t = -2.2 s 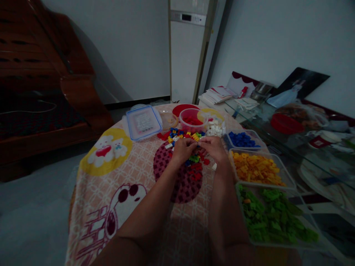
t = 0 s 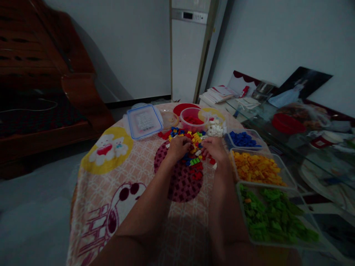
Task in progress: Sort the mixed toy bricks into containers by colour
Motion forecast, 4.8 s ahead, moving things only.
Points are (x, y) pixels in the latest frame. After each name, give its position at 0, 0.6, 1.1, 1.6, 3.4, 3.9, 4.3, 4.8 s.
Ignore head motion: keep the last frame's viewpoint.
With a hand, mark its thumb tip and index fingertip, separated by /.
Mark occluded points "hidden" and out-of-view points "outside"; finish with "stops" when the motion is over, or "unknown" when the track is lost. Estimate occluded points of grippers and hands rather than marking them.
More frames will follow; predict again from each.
left hand: (189, 145)/(193, 144) (184, 142)/(187, 142) (181, 140)/(183, 140) (178, 138)/(180, 138) (179, 139)/(181, 139) (174, 137)/(177, 138) stops
right hand: (200, 144)/(200, 146) (226, 132)/(225, 130) (190, 152)/(189, 156) (187, 158)/(183, 156) (214, 133)/(215, 132) (207, 134)/(204, 133) (173, 149)/(174, 150) (175, 152)/(174, 152)

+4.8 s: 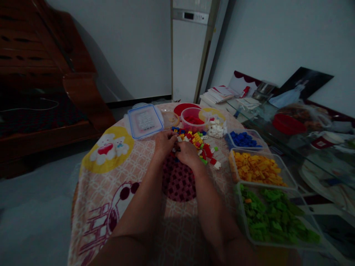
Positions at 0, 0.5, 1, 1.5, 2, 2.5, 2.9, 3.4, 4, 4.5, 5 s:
blue toy brick: hidden hidden hidden hidden hidden hidden hidden hidden hidden (184, 157) (210, 136)
right hand: (176, 152)/(175, 152) (209, 134)/(209, 132) (223, 134)/(223, 131) (194, 160)/(190, 160) (192, 154)/(189, 155) (190, 158)/(186, 156) (190, 148)/(189, 150) (232, 136)/(236, 133) (186, 163)/(187, 162) (187, 157)/(184, 157) (210, 136)/(208, 133)

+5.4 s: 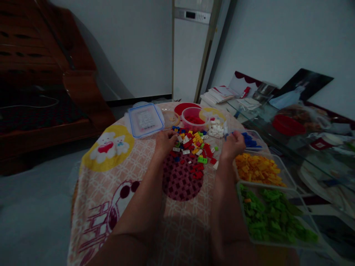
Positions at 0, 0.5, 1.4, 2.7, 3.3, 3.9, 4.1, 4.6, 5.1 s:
left hand: (176, 136)/(178, 137) (174, 135)/(177, 137) (175, 135)/(177, 137) (177, 138)/(179, 139) (177, 147)/(182, 143) (179, 148)/(182, 146) (180, 146)/(182, 145) (179, 140)/(180, 143) (179, 137)/(179, 141)
right hand: (230, 136)/(232, 130) (179, 152)/(180, 154) (201, 137)/(198, 135) (193, 139)/(189, 140) (183, 146)/(181, 142) (182, 150)/(183, 147) (184, 147)/(184, 148) stops

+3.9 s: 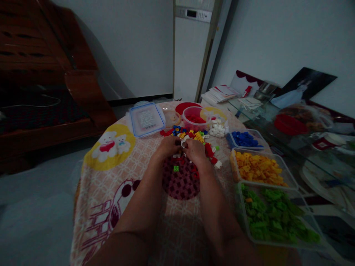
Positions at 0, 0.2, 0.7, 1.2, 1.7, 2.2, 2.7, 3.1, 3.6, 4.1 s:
small blue toy brick: hidden hidden hidden (186, 149) (203, 146) (220, 143) (220, 143) (220, 143) (218, 142) (220, 135)
left hand: (180, 148)/(183, 146) (181, 145)/(183, 145) (180, 139)/(181, 142) (180, 136)/(180, 140) (181, 136)/(181, 139) (184, 135)/(185, 136) (184, 135)/(185, 139) (180, 135)/(181, 137) (176, 135)/(179, 132) (180, 138)/(183, 133)

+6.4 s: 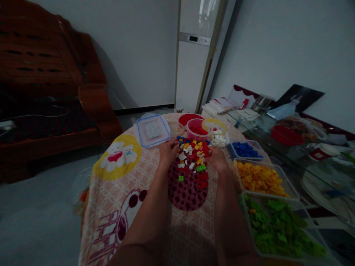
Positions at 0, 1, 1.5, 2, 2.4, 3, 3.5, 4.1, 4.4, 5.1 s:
white toy brick: hidden hidden hidden hidden hidden hidden (202, 161) (215, 139) (217, 139) hidden
right hand: (205, 160)/(203, 151) (216, 142)/(212, 143) (213, 155)/(210, 155) (222, 140)/(223, 136) (214, 141)/(212, 141) (208, 153)/(206, 156) (202, 166)/(201, 161) (213, 143)/(214, 138) (219, 139)/(219, 135) (204, 156)/(201, 158)

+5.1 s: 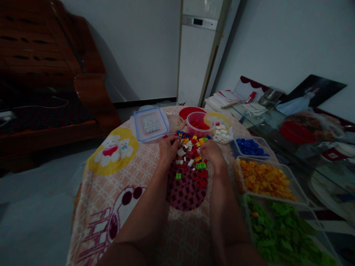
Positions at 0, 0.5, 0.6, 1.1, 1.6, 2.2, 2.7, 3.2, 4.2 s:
white toy brick: (200, 150) (206, 139) (213, 135) hidden hidden hidden hidden hidden hidden
left hand: (178, 141)/(182, 140) (178, 141)/(182, 140) (179, 141)/(182, 140) (177, 141)/(180, 139) (181, 152)/(185, 151) (183, 150)/(185, 149) (183, 150)/(186, 150) (183, 151)/(186, 150) (184, 145)/(187, 141)
right hand: (204, 152)/(201, 154) (210, 142)/(207, 143) (215, 138)/(214, 137) (223, 135)/(224, 133) (195, 144)/(192, 148) (224, 152)/(222, 152) (225, 153)/(222, 152) (228, 138)/(224, 137) (190, 147)/(187, 147)

